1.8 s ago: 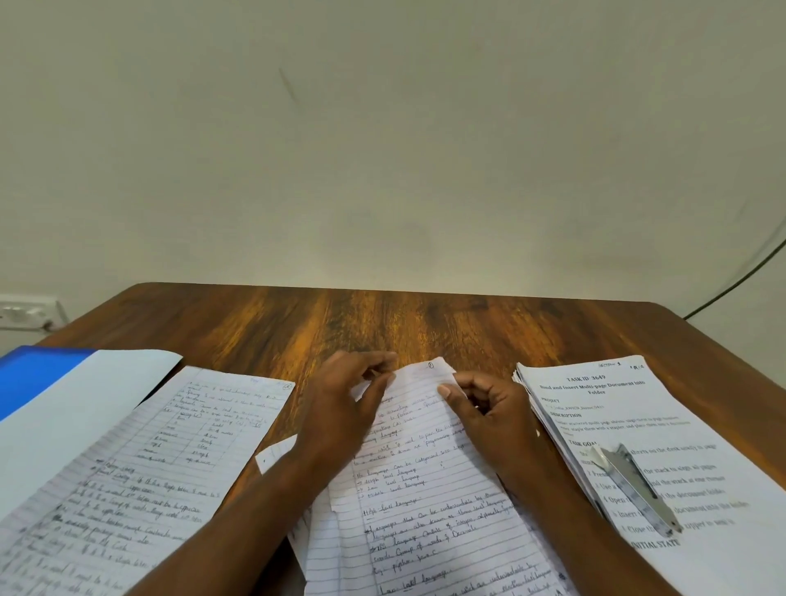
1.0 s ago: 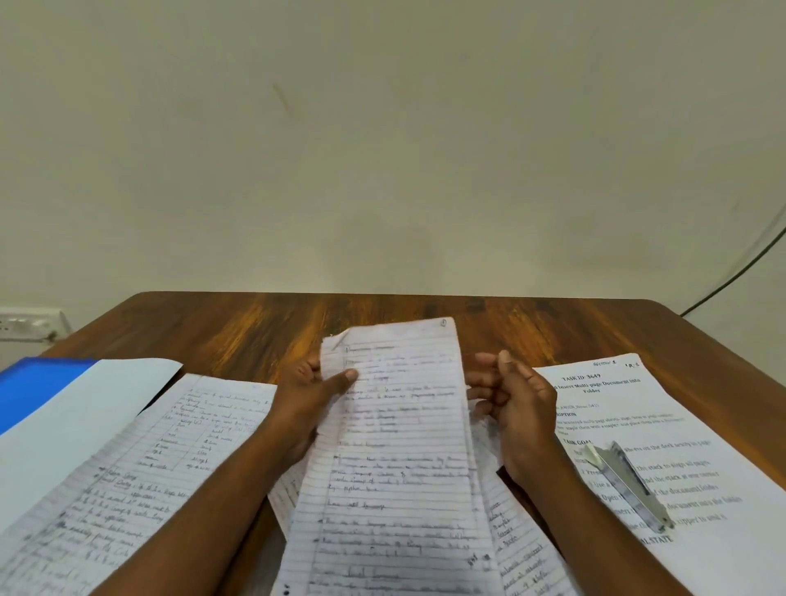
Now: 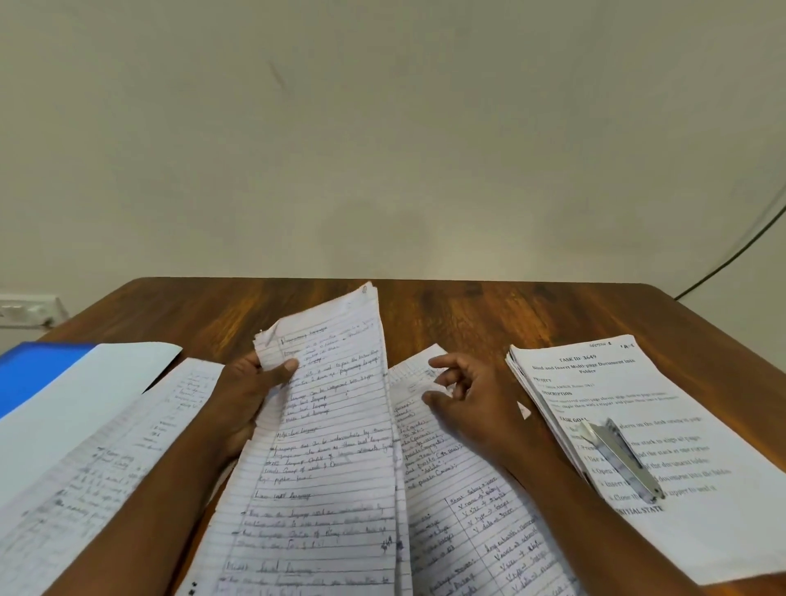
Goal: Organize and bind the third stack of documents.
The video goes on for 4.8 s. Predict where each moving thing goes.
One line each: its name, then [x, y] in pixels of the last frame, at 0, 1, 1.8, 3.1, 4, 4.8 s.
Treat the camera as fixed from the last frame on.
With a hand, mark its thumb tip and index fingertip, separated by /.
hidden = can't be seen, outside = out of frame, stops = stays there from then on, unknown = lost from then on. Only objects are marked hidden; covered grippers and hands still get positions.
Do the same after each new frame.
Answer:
bundle of handwritten lined pages: [319, 449] [298, 449] [306, 451] [306, 451] [357, 454] [389, 443]
handwritten sheet with a short list: [104, 473] [104, 473] [104, 473] [104, 473] [104, 473] [130, 493]
handwritten sheet with a two-column table: [473, 492] [462, 437] [567, 431] stops
left hand: [295, 369]/[302, 351] [291, 361]/[306, 349] [291, 360]/[302, 342] [291, 361]/[301, 341] [316, 378]/[314, 359] [217, 412]/[126, 388]
right hand: [424, 394]/[432, 361] [534, 354]/[533, 352] [434, 468]/[436, 375] [448, 458]/[453, 392] [391, 404]/[400, 390] [420, 392]/[421, 378]

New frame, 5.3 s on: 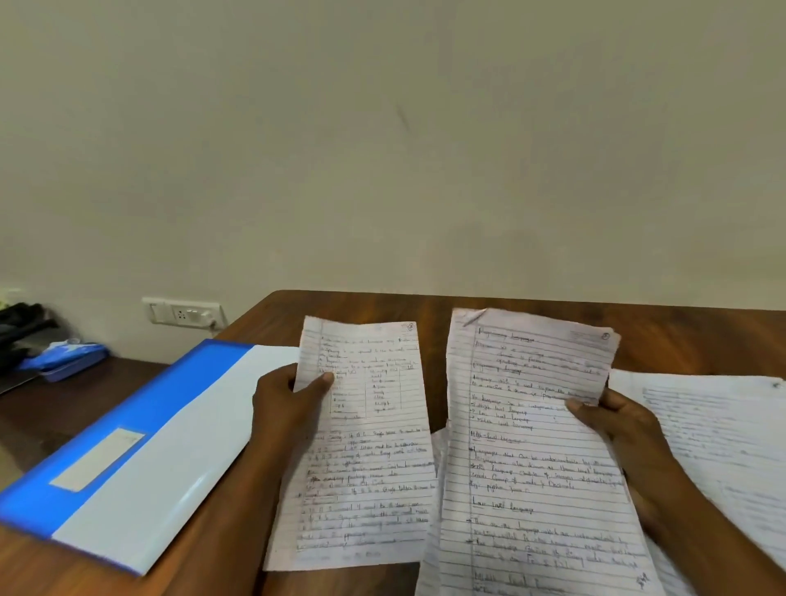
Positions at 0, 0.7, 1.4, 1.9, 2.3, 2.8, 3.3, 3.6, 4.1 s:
bundle of handwritten lined pages: [531, 455] [561, 437] [518, 456] [511, 453] [518, 446] [507, 447] [493, 441] [492, 440] [488, 448]
handwritten sheet with a short list: [359, 442] [387, 329] [428, 410] [433, 411] [445, 356] hidden hidden hidden hidden
left hand: [329, 372]/[327, 373] [326, 293]/[322, 288] [421, 374]/[427, 368] [435, 377]/[439, 364] [454, 380]/[466, 381] [464, 402]/[473, 390] [466, 388]/[456, 364] [466, 399]/[469, 393] [464, 399]/[466, 389]
right hand: [566, 405]/[559, 384] [587, 397]/[570, 370] [550, 407]/[548, 383] [552, 407]/[550, 389] [562, 396]/[558, 379] [553, 391]/[547, 381] [544, 395]/[538, 377] [541, 394]/[532, 384] [543, 398]/[531, 380]

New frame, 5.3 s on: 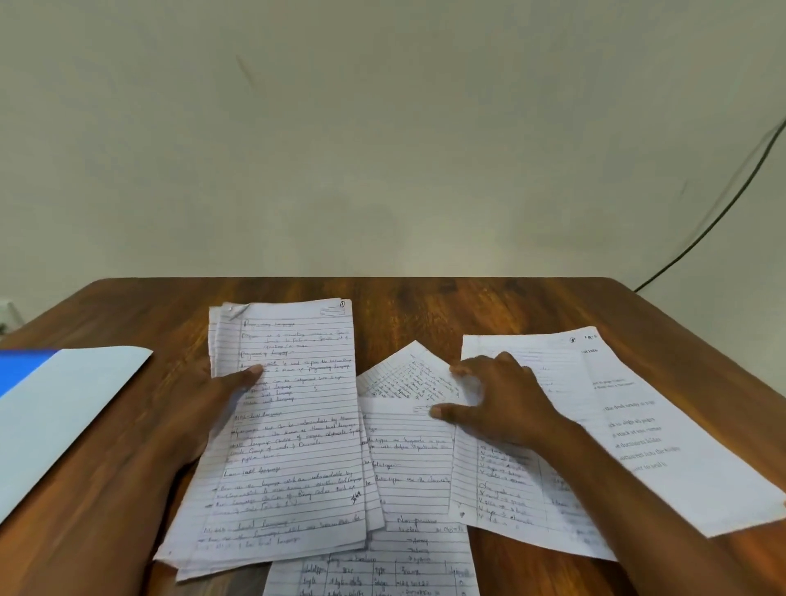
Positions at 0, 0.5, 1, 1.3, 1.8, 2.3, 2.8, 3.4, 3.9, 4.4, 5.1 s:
handwritten sheet with a two-column table: [534, 455] [552, 442] [536, 428] stops
handwritten sheet with a box diagram: [408, 375] [387, 381] [386, 397] [385, 394] [387, 378] [408, 335] [404, 340] [456, 323] [528, 274] [445, 412] [419, 430]
handwritten sheet with a grid table: [411, 504] [395, 520] [414, 477] stops
right hand: [430, 404]/[452, 367] [386, 423]/[406, 375] [388, 417]/[418, 370] [389, 416]/[414, 378] [402, 394]/[409, 380] [450, 346]/[449, 337] [410, 370]/[414, 350] [504, 297]/[486, 318] [600, 255]/[586, 281] [466, 351]/[462, 353] [411, 379]/[415, 360]

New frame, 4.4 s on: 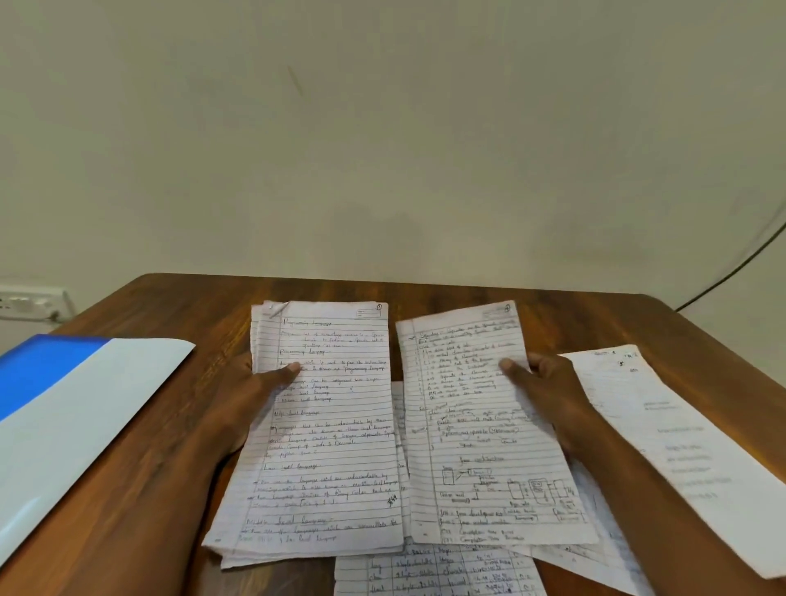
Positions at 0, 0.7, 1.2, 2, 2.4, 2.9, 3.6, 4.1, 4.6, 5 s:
bundle of handwritten lined pages: [319, 424] [314, 417] [315, 409] [408, 436] [421, 435] [425, 420] [404, 426] stops
handwritten sheet with a two-column table: [602, 528] [602, 528] [602, 528] [602, 528] [602, 528] [602, 528] [602, 528] [574, 463] [560, 410] [562, 401]
handwritten sheet with a box diagram: [479, 424] [451, 440] [437, 451] [511, 496] hidden hidden hidden hidden hidden hidden
left hand: [300, 366]/[296, 350] [299, 354]/[294, 347] [305, 351]/[301, 340] [376, 370]/[371, 353] [384, 370]/[374, 344] [400, 378]/[396, 356] [380, 382]/[382, 364] stops
right hand: [502, 363]/[498, 365] [446, 388]/[450, 369] [445, 388]/[449, 369] [466, 365]/[451, 365] [445, 377]/[445, 357] [456, 367]/[451, 345] [537, 361]/[558, 347] [563, 392]/[596, 380] [555, 342]/[553, 337] [556, 335]/[553, 320]

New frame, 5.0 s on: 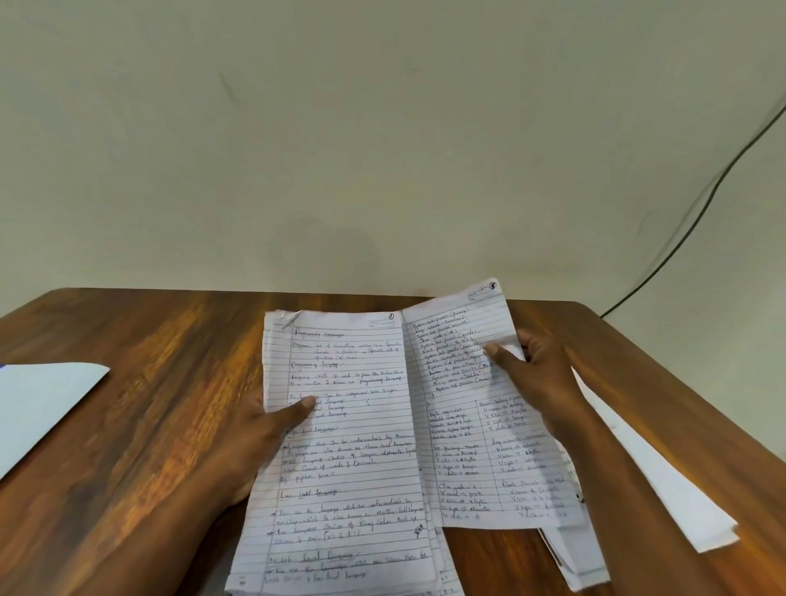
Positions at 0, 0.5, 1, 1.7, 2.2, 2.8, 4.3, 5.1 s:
bundle of handwritten lined pages: [338, 445] [339, 446] [339, 448] [340, 441] [341, 441] [292, 441] stops
handwritten sheet with a two-column table: [485, 412] [494, 363] [423, 425] hidden hidden hidden hidden hidden
handwritten sheet with a grid table: outside outside outside outside outside outside [411, 523] [416, 513]
left hand: [313, 402]/[314, 384] [313, 402]/[317, 382] [313, 410]/[316, 384] [312, 406]/[312, 382] [315, 403]/[276, 353] [262, 399]/[270, 382] stops
right hand: [486, 346]/[483, 332] [543, 314]/[550, 303] [449, 351]/[444, 344] [411, 346]/[375, 352] [376, 389]/[371, 372] [390, 410]/[405, 390] [375, 431]/[404, 413] [381, 413]/[401, 419]

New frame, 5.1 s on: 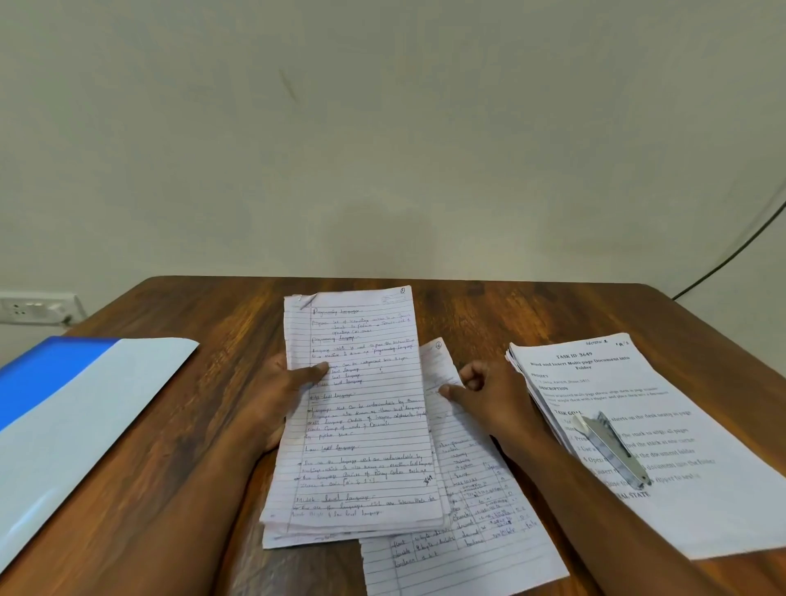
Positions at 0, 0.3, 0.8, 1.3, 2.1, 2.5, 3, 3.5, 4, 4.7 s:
bundle of handwritten lined pages: [354, 408] [354, 408] [353, 408] [356, 408] [367, 425] [372, 429] [396, 426] [421, 352] [410, 348] [452, 465]
handwritten sheet with a grid table: [473, 479] [472, 457] [470, 445] [455, 426] [454, 464] hidden hidden hidden hidden hidden
left hand: [328, 370]/[333, 354] [329, 370]/[333, 355] [328, 371]/[334, 355] [329, 374]/[334, 359] [341, 381]/[323, 348] [346, 383]/[316, 333] [371, 377]/[371, 353] [398, 324]/[392, 305] [387, 371]/[383, 348] [367, 400]/[351, 367]
right hand: [436, 389]/[456, 394] [450, 366]/[454, 365] [469, 350]/[472, 347] [467, 348]/[467, 345] [441, 354]/[427, 351] [398, 386]/[405, 366] [421, 377]/[426, 358] [447, 346]/[463, 325] [426, 371]/[438, 347] [473, 386]/[474, 381]

